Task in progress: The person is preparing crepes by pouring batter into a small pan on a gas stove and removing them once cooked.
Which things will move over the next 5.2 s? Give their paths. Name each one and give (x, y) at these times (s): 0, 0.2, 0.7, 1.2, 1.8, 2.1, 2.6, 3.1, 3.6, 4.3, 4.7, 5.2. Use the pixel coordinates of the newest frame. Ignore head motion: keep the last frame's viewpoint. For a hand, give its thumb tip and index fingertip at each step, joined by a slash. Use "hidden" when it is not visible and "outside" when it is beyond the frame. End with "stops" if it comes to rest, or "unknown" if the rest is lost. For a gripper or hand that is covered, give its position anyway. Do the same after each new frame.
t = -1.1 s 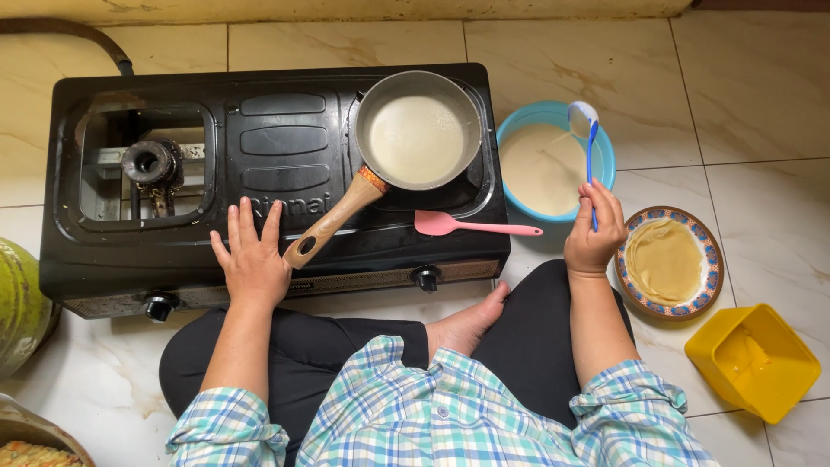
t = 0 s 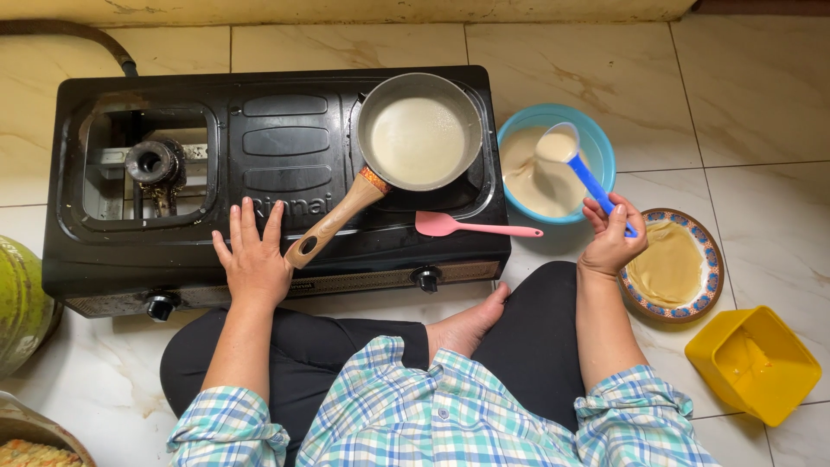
blue-handled plastic ladle: (581, 170) (597, 157) (580, 159) (549, 192) (594, 157) (589, 164) (550, 191) (580, 172) (590, 161) (551, 198) (571, 163) (588, 158)
right hand: (625, 205)/(617, 196) (617, 202)/(610, 191) (588, 187)/(587, 175) (599, 199)/(588, 196) (608, 198)/(607, 188) (583, 195)/(584, 184) (594, 202)/(582, 196) (625, 204)/(617, 195) (590, 195)/(586, 185) (605, 199)/(581, 203) (611, 198)/(592, 192) (583, 188)/(582, 180)

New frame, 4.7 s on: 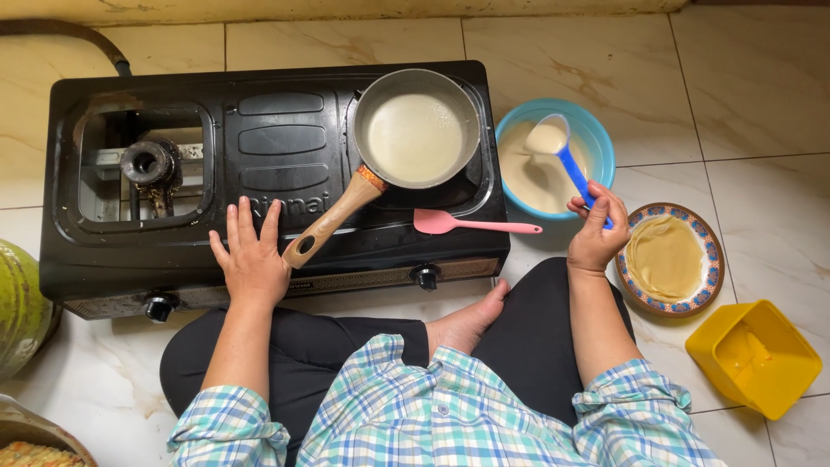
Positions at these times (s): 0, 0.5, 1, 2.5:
blue-handled plastic ladle: (568, 160) (585, 154) (535, 159) (551, 196)
right hand: (608, 195)/(590, 188) (580, 185)/(579, 176) (549, 184)/(547, 174) (613, 206)/(591, 199)

